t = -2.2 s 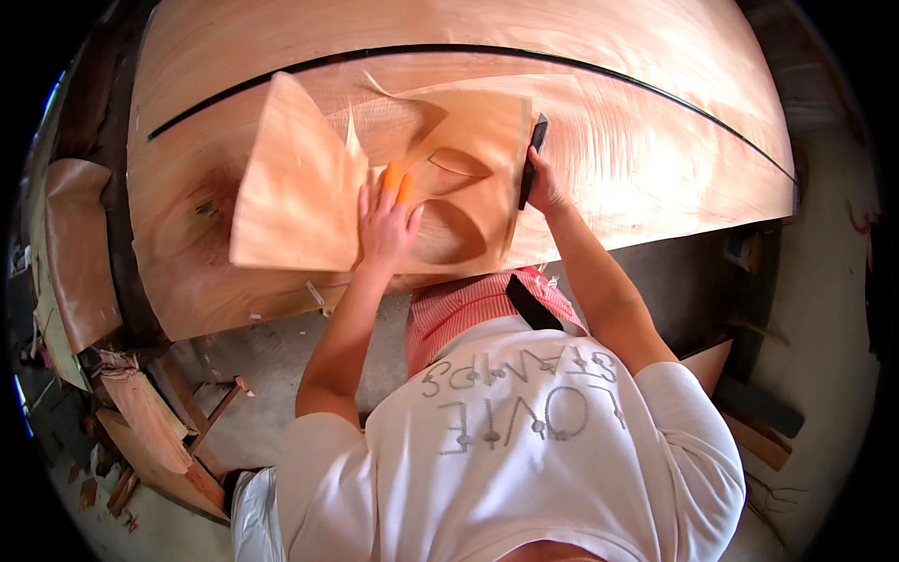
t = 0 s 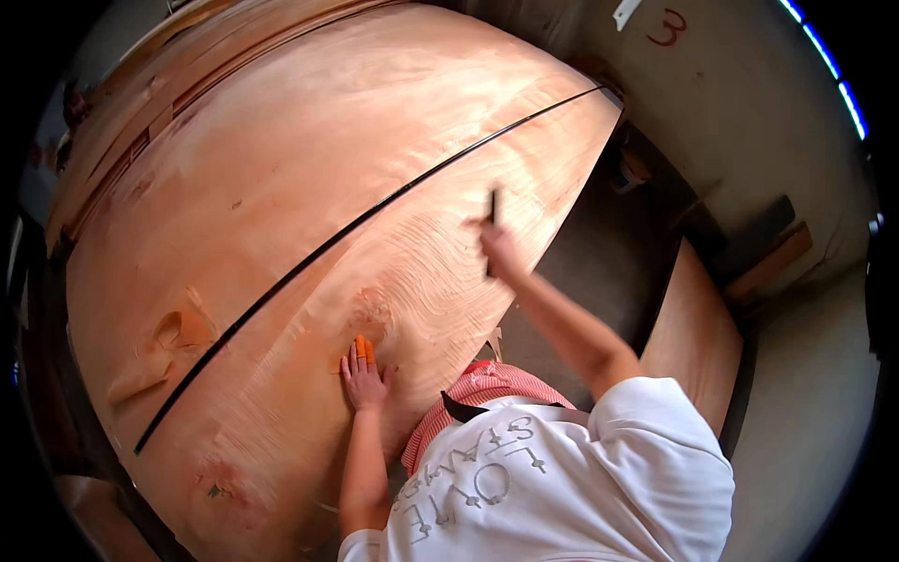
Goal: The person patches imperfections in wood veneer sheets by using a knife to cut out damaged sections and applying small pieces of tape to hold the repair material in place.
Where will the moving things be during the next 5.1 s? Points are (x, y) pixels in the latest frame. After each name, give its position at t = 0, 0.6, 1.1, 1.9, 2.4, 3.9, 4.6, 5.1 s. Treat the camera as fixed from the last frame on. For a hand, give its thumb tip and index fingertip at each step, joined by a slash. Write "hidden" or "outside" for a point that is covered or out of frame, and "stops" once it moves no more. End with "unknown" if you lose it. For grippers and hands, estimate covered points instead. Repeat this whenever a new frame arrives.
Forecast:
black utility knife: (492, 232) (724, 28) (664, 23) (497, 282) (420, 312) (415, 301) (380, 328) (353, 334)
white tape strip: (627, 13) (714, 40) (676, 18) (521, 306) (438, 334) (404, 315) (363, 351) (334, 359)
left hand: (389, 366)/(364, 343) (391, 364)/(368, 340) (391, 367)/(368, 344) (392, 362)/(368, 342) (396, 355)/(370, 338) (411, 352)/(395, 328) (376, 382)/(352, 367) (375, 385)/(353, 370)

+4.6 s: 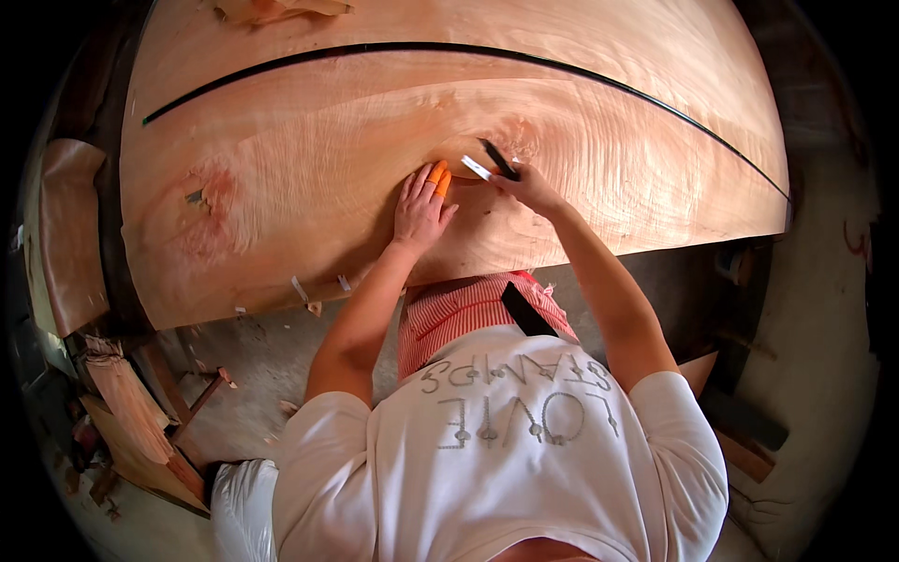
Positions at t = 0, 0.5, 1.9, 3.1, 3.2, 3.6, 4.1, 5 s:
black utility knife: (503, 164) (473, 147) (479, 130) (511, 181) (518, 185) (557, 190) (591, 233) (580, 218)
large knotted veneer sheet: (365, 176) (365, 176) (365, 176) (365, 176) (365, 176) (361, 184) (386, 200) (357, 196)
white tape strip: (479, 170) (444, 154) (464, 139) (491, 191) (491, 198) (490, 225) stops
left hand: (453, 205)/(446, 174) (450, 208)/(443, 178) (448, 168)/(445, 141) (484, 227)/(480, 192) (487, 234)/(486, 195) (461, 217)/(449, 185) (392, 245)/(357, 217) (270, 191)/(238, 183)
right hand: (490, 179)/(490, 180) (459, 160)/(461, 163) (470, 145)/(473, 137) (497, 190)/(500, 187) (508, 193)/(509, 194) (565, 192)/(564, 176) (595, 239)/(600, 216) (582, 221)/(585, 203)

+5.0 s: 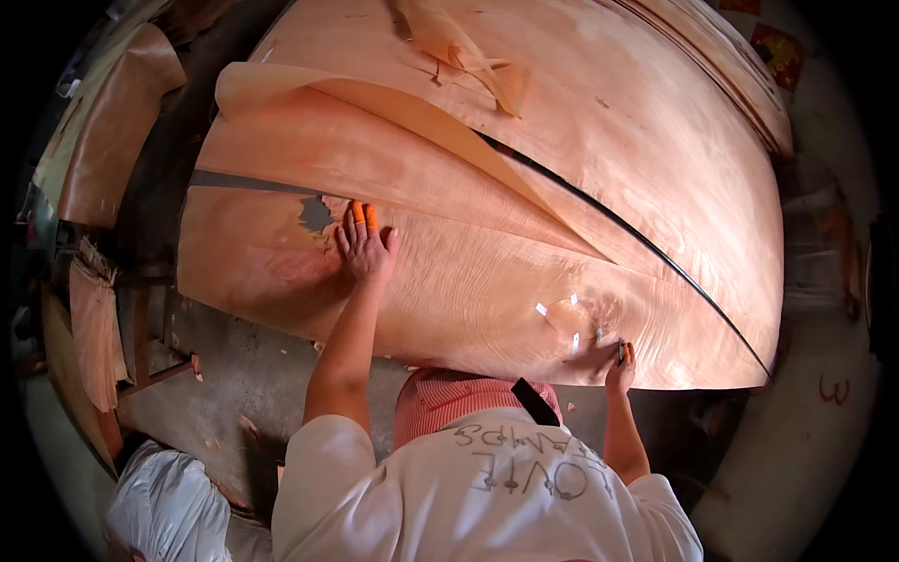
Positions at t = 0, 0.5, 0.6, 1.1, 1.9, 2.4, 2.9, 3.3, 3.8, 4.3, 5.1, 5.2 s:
black utility knife: (620, 353) (563, 152) (538, 133) (541, 80) (456, 362) (409, 366) (475, 337) (472, 340) (472, 336) (482, 316) (406, 268) (410, 271)
veneer offcut with leaf-shaped cutouts: (461, 53) (461, 53) (463, 59) (441, 31) (439, 233) (460, 229) (193, 76) (176, 204) (172, 322) (289, 276) (292, 266) (296, 266)
large knotted veneer sheet: (457, 274) (452, 253) (449, 252) (434, 272) stops
left hand: (394, 232)/(368, 207) (386, 240)/(366, 215) (386, 240)/(367, 214) (387, 240)/(367, 215) (382, 202)/(374, 201) (423, 202)/(418, 204) (133, 118)/(140, 115) (105, 233)/(109, 227) (119, 325)/(122, 319) (260, 240)/(263, 231) (241, 207)/(242, 205) (231, 222)/(233, 218)
right hand: (620, 355)/(626, 342) (554, 134)/(546, 127) (529, 114)/(518, 109) (529, 60)/(523, 60) (437, 357)/(429, 347) (403, 371)/(400, 333) (480, 330)/(483, 306) (485, 342)/(487, 311) (483, 340)/(486, 311) (478, 320)/(490, 305) (386, 254)/(393, 265) (392, 255)/(398, 266)

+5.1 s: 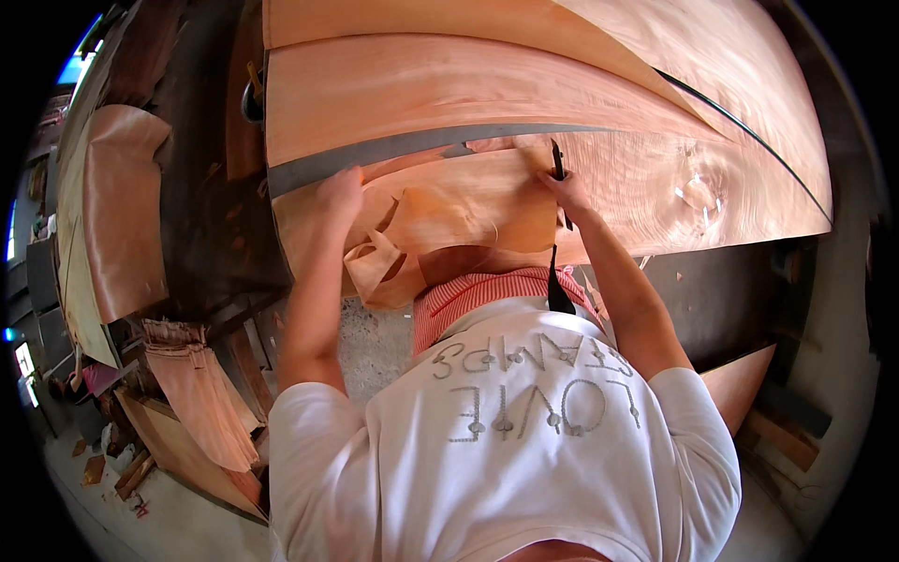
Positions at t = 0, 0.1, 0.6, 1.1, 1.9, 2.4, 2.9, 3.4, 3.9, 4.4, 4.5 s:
black utility knife: (562, 183) (567, 184) (553, 162) (554, 161) (550, 152) (545, 150) (548, 149) (489, 228) (526, 205) (477, 284) (487, 286)
veneer offcut with leaf-shaped cutouts: (449, 218) (453, 217) (435, 212) (438, 212) (441, 212) (441, 214) (442, 214) (432, 219) (430, 219) (423, 225) (422, 224)
left hand: (357, 182)/(355, 180) (350, 203)/(348, 199) (340, 167)/(334, 161) (452, 196)/(436, 164) (454, 194)/(435, 163) (449, 190)/(434, 164) (443, 187)/(436, 164) (433, 186)/(435, 165) (441, 187)/(421, 160) (416, 185)/(403, 162) (416, 184)/(403, 161)
right hand: (539, 174)/(546, 183) (544, 174)/(550, 183) (532, 167)/(544, 173) (530, 164)/(541, 170) (529, 159)/(544, 167) (530, 160)/(549, 162) (532, 157)/(548, 156) (471, 237)/(472, 235) (507, 193)/(499, 203) (484, 289)/(474, 278) (494, 288)/(482, 282)

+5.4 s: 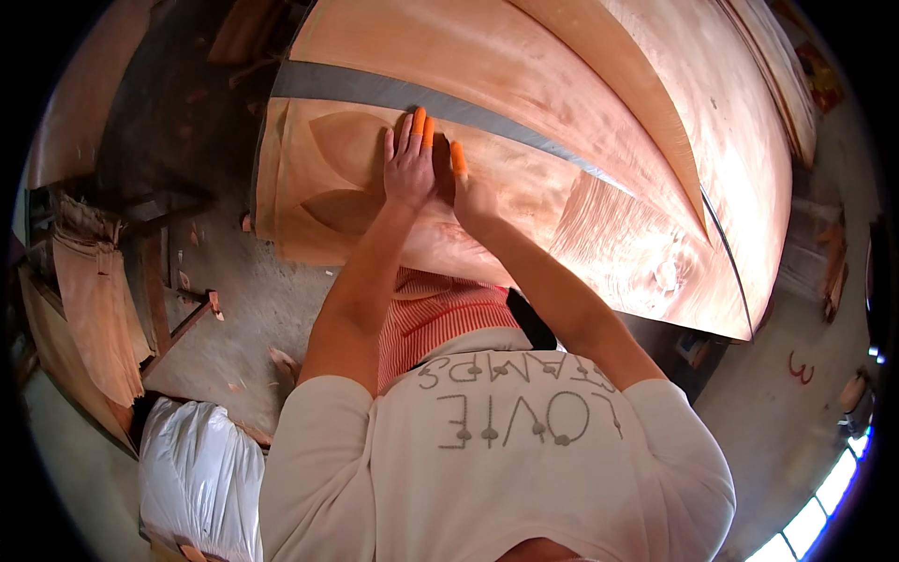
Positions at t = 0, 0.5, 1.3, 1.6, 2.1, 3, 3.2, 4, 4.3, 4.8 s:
black utility knife: (452, 166) (466, 211) (574, 200) (531, 162) (537, 243) (530, 287) (553, 211) (554, 198) (552, 197) (546, 195)
veneer offcut with leaf-shaped cutouts: (424, 194) (430, 201) (443, 200) (441, 196) (441, 202) (442, 212) (432, 215) (397, 226) (353, 245) (353, 223)
large leaf-shaped veneer patch: hidden hidden hidden hidden (504, 182) (504, 182) (504, 182) (494, 175) (495, 175) (485, 172)
left hand: (428, 150)/(426, 121) (457, 155)/(442, 124) stops
right hand: (454, 183)/(456, 174) (467, 227)/(471, 223) (587, 213)/(577, 202) (546, 189)/(536, 174) (539, 257)/(542, 262) (533, 290)/(531, 278) (544, 228)/(532, 229) (543, 203)/(534, 209) stops

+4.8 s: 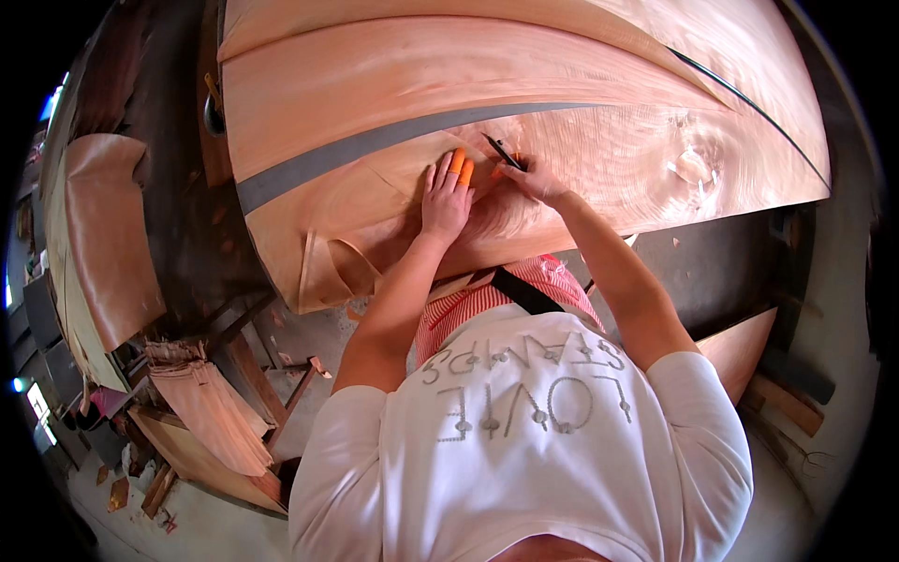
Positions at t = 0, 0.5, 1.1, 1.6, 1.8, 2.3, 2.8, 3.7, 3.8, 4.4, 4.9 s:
black utility knife: (507, 157) (740, 201) hidden hidden hidden hidden hidden (804, 200) (782, 217) (555, 206) (530, 177)
white tape strip: hidden hidden hidden hidden hidden hidden hidden (783, 215) (756, 233) (533, 199) (517, 199)
large leaf-shaped veneer patch: (428, 174) (468, 173) hidden hidden hidden hidden (451, 180) (451, 178) (457, 176) (458, 172) (452, 166)
right hand: (501, 166)/(499, 172) (733, 193)/(729, 182) unknown

